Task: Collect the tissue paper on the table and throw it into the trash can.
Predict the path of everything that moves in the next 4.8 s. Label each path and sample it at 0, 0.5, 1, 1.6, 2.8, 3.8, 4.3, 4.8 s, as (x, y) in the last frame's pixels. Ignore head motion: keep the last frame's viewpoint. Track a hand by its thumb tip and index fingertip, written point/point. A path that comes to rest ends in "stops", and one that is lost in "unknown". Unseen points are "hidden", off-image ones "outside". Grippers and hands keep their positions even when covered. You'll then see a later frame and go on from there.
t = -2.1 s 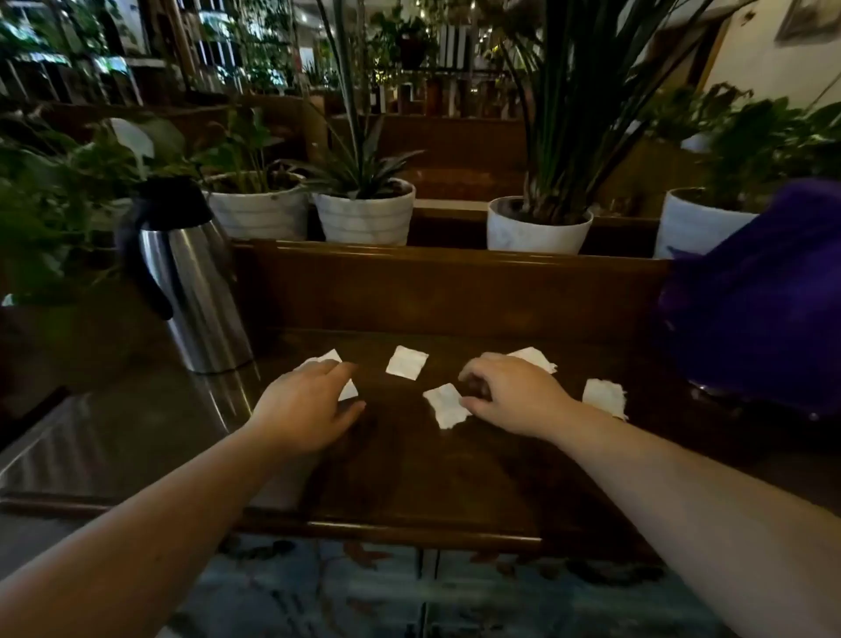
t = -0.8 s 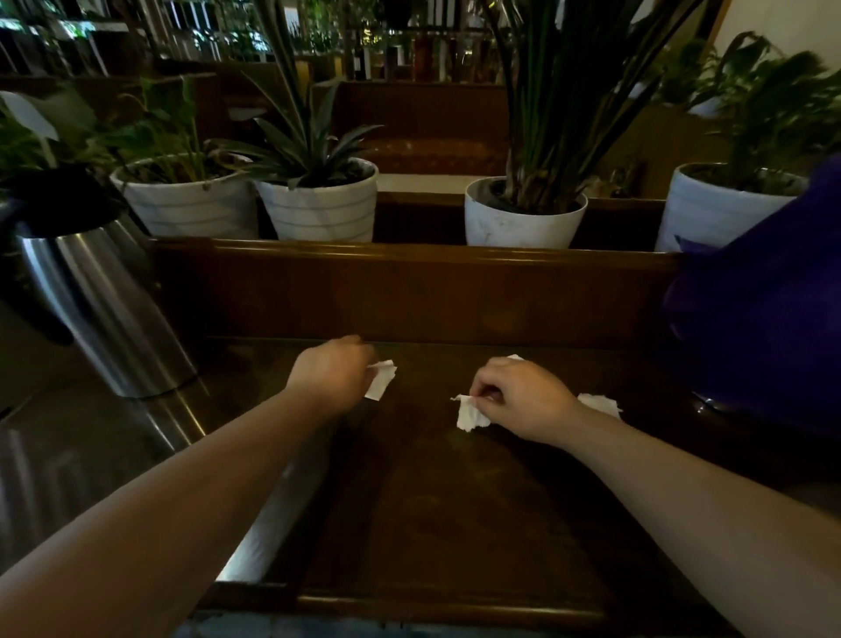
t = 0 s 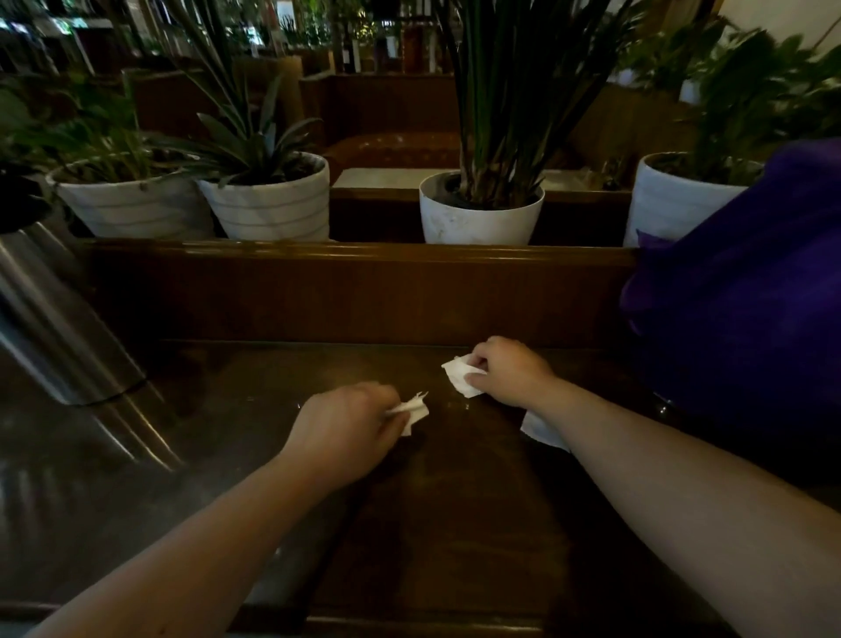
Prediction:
white tissue piece: (410, 412) (454, 409) (525, 418) (606, 471) outside outside outside outside
white tissue piece: (463, 375) (543, 404) hidden hidden hidden hidden hidden hidden
white tissue piece: (541, 429) (559, 428) (573, 447) (710, 517) outside outside hidden hidden
left hand: (409, 408)/(402, 417) (459, 402)/(453, 400) (536, 411)/(527, 407) (624, 473)/(610, 472) outside outside outside outside
right hand: (466, 372)/(467, 366) (548, 398)/(551, 399) (566, 442)/(565, 432) (700, 515)/(705, 528) outside outside outside outside

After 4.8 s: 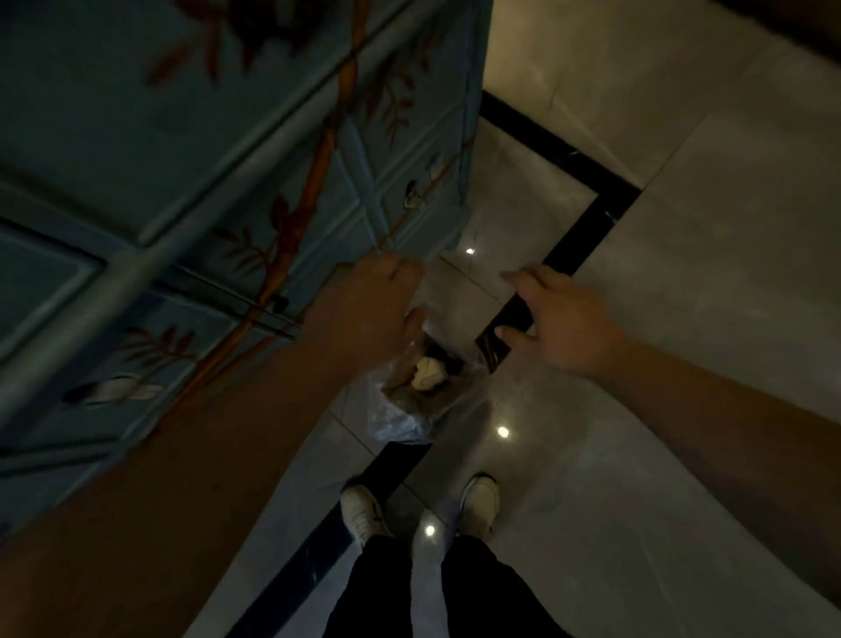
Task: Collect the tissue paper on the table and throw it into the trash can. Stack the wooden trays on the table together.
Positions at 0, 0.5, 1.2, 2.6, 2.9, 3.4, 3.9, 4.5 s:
left hand: (425, 309)/(412, 269) (817, 338)/(778, 129) unknown
right hand: (496, 336)/(506, 279) outside unknown

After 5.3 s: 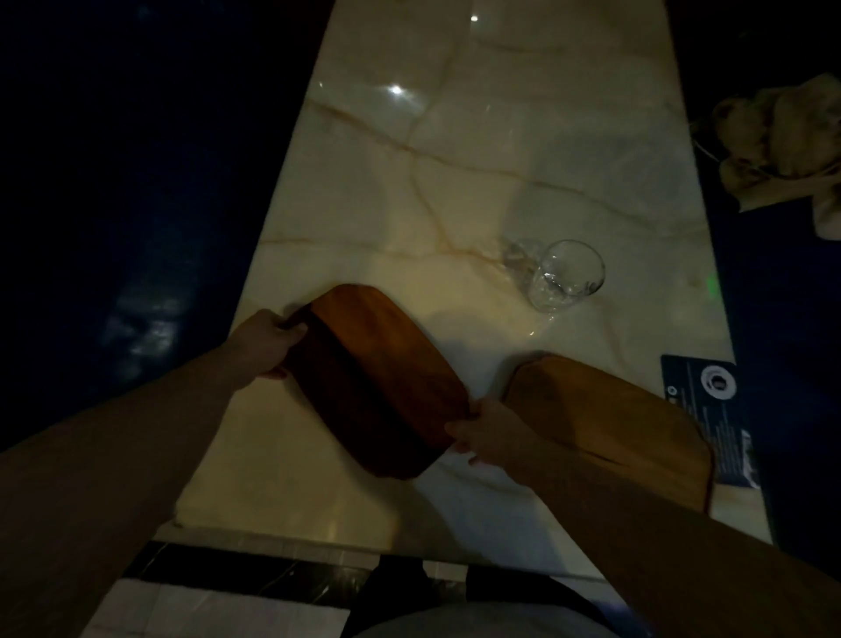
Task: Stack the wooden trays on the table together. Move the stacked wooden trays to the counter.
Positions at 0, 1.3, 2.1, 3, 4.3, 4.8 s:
wooden tray with dark stripe: (377, 380) (603, 435) (605, 441) (584, 464) hidden hidden
left hand: (309, 324)/(293, 329) (508, 419)/(496, 425) (495, 423)/(496, 433) (493, 458)/(475, 449) unknown
right hand: (446, 425)/(451, 423) (701, 454)/(712, 427) (698, 455)/(711, 431) (684, 458)/(682, 459) unknown

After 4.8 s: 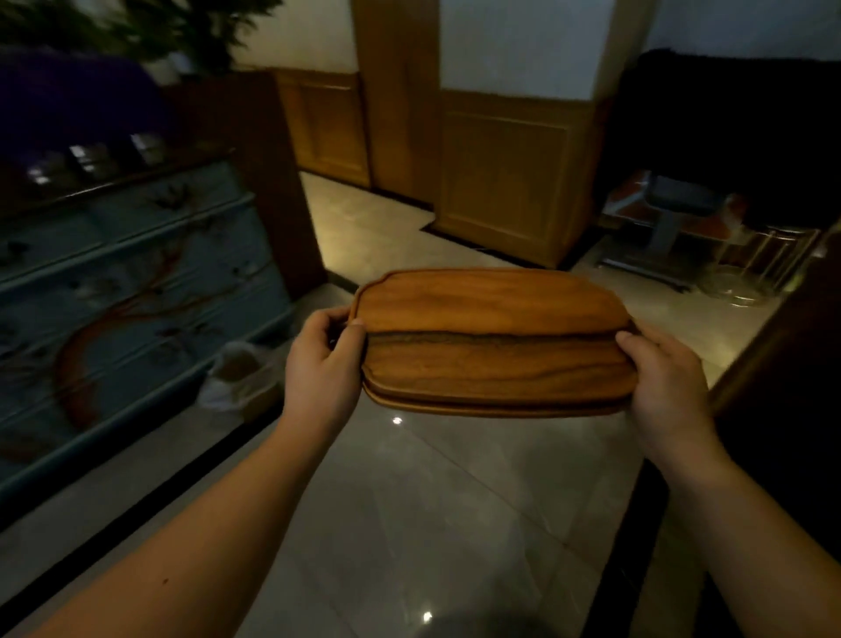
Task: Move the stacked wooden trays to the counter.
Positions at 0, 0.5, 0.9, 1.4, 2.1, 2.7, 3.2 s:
wooden tray with dark stripe: (493, 338) (204, 302) (28, 269) outside outside outside outside
plain wooden tray: (493, 410) (228, 357) (55, 313) outside outside outside outside
left hand: (361, 315)/(362, 306) (48, 333)/(49, 318) outside outside outside outside outside
right hand: (622, 322)/(597, 320) (301, 261)/(286, 273) (124, 227)/(119, 241) (63, 205)/(56, 217) outside outside outside

